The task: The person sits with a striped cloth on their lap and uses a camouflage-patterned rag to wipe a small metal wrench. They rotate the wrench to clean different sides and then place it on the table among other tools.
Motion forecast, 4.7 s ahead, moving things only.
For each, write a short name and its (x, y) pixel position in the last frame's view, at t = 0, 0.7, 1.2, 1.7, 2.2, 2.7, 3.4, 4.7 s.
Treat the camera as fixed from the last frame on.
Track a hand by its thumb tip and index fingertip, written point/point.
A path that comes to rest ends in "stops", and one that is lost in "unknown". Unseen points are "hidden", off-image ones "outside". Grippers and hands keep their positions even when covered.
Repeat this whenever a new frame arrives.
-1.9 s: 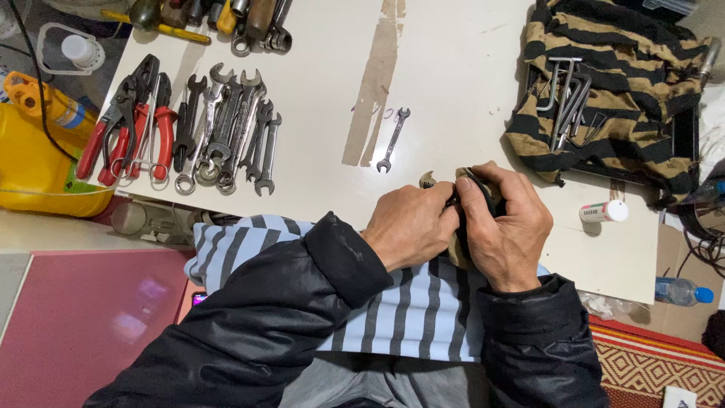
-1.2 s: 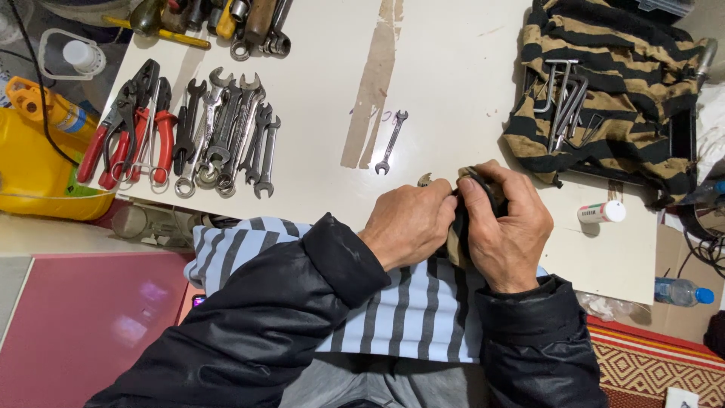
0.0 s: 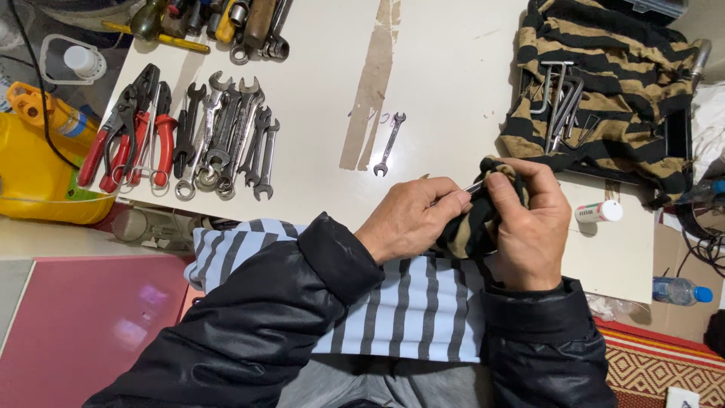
black and tan camouflage rag: (478, 215) (489, 218) (484, 216) (483, 217) (482, 216) (480, 213) (492, 209) (452, 224)
small open-ended metal wrench: (470, 189) (482, 189) (482, 184) (480, 186) (480, 186) (459, 180) (472, 181) (468, 167)
left hand: (466, 189)/(466, 205) (473, 188)/(474, 206) (468, 184)/(456, 198) (470, 183)/(451, 202) (470, 182)/(462, 200) (433, 170)/(429, 178) (462, 194)/(469, 200) (460, 140)/(459, 198)
right hand: (495, 175)/(504, 162) (512, 172)/(521, 163) (516, 173)/(531, 162) (513, 176)/(530, 162) (504, 172)/(522, 161) (509, 176)/(528, 164) (545, 164)/(544, 146) (448, 189)/(454, 178)

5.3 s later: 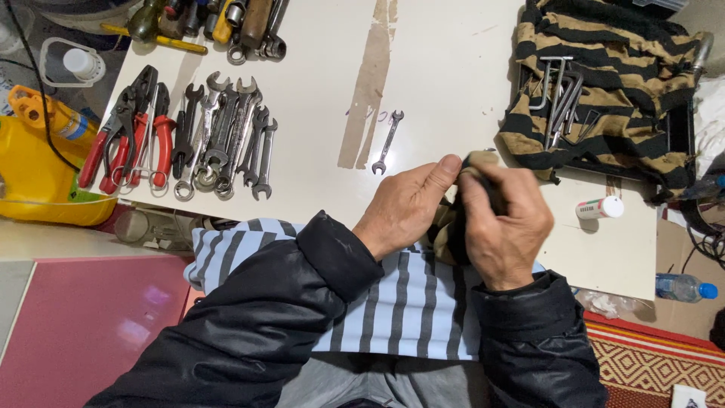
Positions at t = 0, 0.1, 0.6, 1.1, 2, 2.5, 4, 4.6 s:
black and tan camouflage rag: (455, 218) (466, 214) (454, 218) (454, 218) (469, 220) stops
small open-ended metal wrench: (462, 168) (464, 171) hidden hidden (463, 187) stops
left hand: (449, 157)/(456, 191) (450, 158)/(455, 196) (453, 158)/(456, 197) (452, 159)/(454, 198) (449, 192)/(456, 197) (451, 195)/(456, 199) (456, 186)/(460, 193) (457, 186)/(462, 194)
right hand: (467, 172)/(474, 160) (489, 167)/(502, 152) (466, 173)/(475, 165) (466, 173)/(470, 165) (488, 165)/(496, 159) stops

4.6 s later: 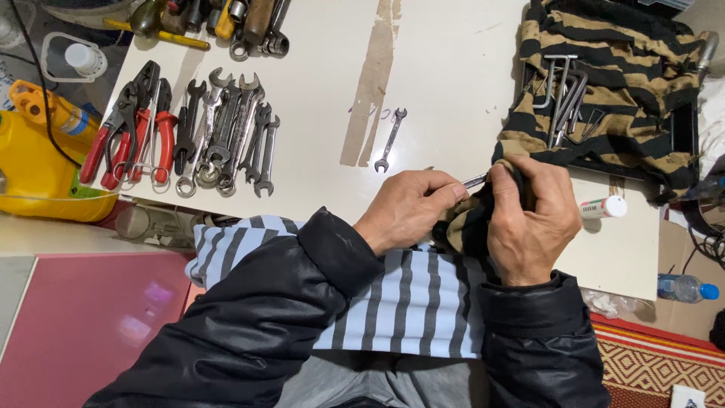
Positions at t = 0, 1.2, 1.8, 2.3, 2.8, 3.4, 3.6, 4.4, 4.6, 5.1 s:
black and tan camouflage rag: (476, 215) (475, 219) (471, 222) (470, 223) (469, 224) (471, 222) (490, 217) (481, 217) (479, 220) (466, 226)
small open-ended metal wrench: (470, 184) (471, 188) (464, 193) (462, 194) (461, 194) (463, 192) (462, 183) (474, 184) (473, 187) (447, 148)
left hand: (462, 185)/(467, 193) (459, 190)/(467, 195) (461, 196)/(465, 200) (461, 199)/(464, 203) (459, 200)/(462, 205) (463, 195)/(464, 200) (462, 187)/(463, 201) (470, 186)/(473, 193) (466, 191)/(470, 195) (452, 153)/(461, 145)
right hand: (495, 161)/(506, 154) (500, 162)/(509, 153) (492, 165)/(502, 157) (490, 165)/(500, 157) (488, 166)/(499, 157) (492, 166)/(500, 159) (529, 163)/(532, 156) (500, 164)/(520, 148) (494, 172)/(510, 155) (481, 186)/(493, 170)

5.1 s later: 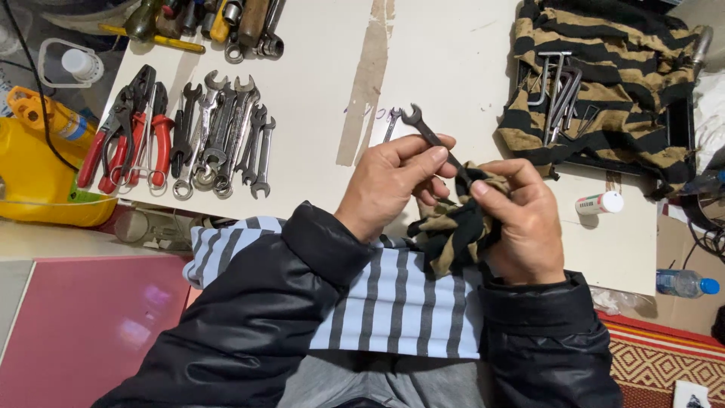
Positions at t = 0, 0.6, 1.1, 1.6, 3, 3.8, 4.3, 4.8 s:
black and tan camouflage rag: (460, 224) (466, 214) (464, 218) (464, 218) (455, 193) (478, 194) (413, 200) (474, 196)
small open-ended metal wrench: (439, 147) (438, 152) (467, 174) (463, 177) (415, 129) (374, 186) (440, 201) (467, 229)
left hand: (444, 151)/(453, 144) (444, 165)/(453, 176) (452, 192)/(469, 196) (451, 186)/(463, 197) (424, 143)/(418, 156) (383, 201)/(384, 222) (423, 217)/(434, 234) (460, 238)/(467, 261)
right hand: (474, 184)/(486, 168) (493, 175)/(491, 153) (485, 167)/(485, 152) (478, 169)/(483, 153) (481, 225)/(481, 185) (527, 180)/(540, 171) (436, 231)/(429, 208) (489, 204)/(487, 207)

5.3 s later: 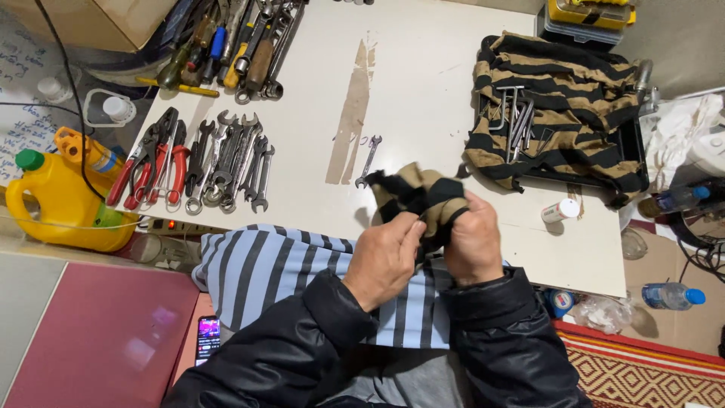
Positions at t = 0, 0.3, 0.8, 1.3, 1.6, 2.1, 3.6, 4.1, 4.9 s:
black and tan camouflage rag: (421, 201) (443, 194) (417, 203) (420, 206) (427, 204) (433, 201) (433, 208) stops
small open-ended metal wrench: (421, 218) (438, 216) (440, 201) (439, 191) (424, 217) (428, 215) (429, 228) stops
left hand: (420, 224)/(420, 239) (429, 227)/(437, 246) (420, 224)/(428, 235) (415, 219)/(423, 239) (420, 231)/(412, 244) (415, 226)/(424, 230) (418, 237)/(433, 244) (418, 235)/(428, 249) (419, 236)/(434, 250)
right hand: (432, 209)/(429, 213) (452, 201)/(450, 206) (438, 214)/(437, 224) (424, 223)/(415, 208) (439, 219)/(436, 204) (438, 206)/(439, 187) (448, 211)/(446, 203) (447, 215)/(440, 209) (437, 217)/(435, 198)

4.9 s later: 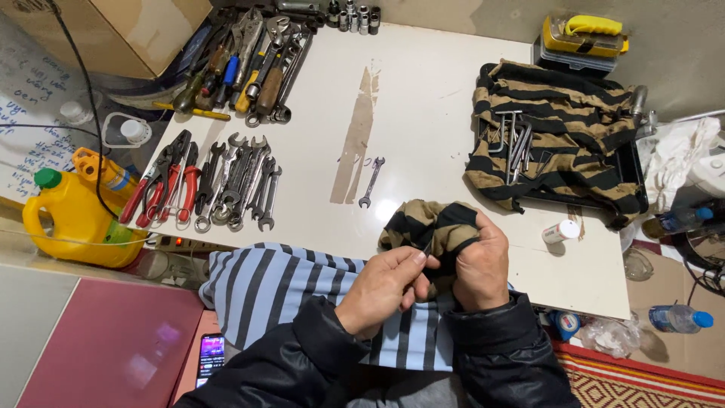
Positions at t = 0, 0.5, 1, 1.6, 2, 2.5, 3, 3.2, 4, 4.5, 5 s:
black and tan camouflage rag: (433, 230) (436, 239) (426, 245) (422, 252) (417, 263) (408, 252) (441, 227) (440, 227) (419, 230) (395, 233) (427, 227)
small open-ended metal wrench: (428, 247) (428, 250) (416, 244) (412, 250) (395, 240) (391, 241) (417, 246) (398, 235) (383, 240) (388, 249) (391, 234)
left hand: (423, 254)/(438, 269) (422, 254)/(431, 270) (406, 253)/(413, 264) (406, 259)/(399, 281) (384, 242)/(379, 261) (385, 245)/(384, 258) (396, 262)/(404, 280) (384, 252)/(399, 265) (379, 253)/(393, 262) (380, 257)/(392, 273) (377, 256)/(395, 260)
right hand: (441, 235)/(439, 217) (446, 223)/(451, 232) (425, 242)/(424, 215) (428, 229)/(426, 238) (421, 253)/(411, 246) (405, 260)/(398, 236) (451, 216)/(448, 214) (451, 221)/(439, 215) (414, 233)/(429, 211) (397, 231)/(402, 215) (434, 217)/(449, 201)

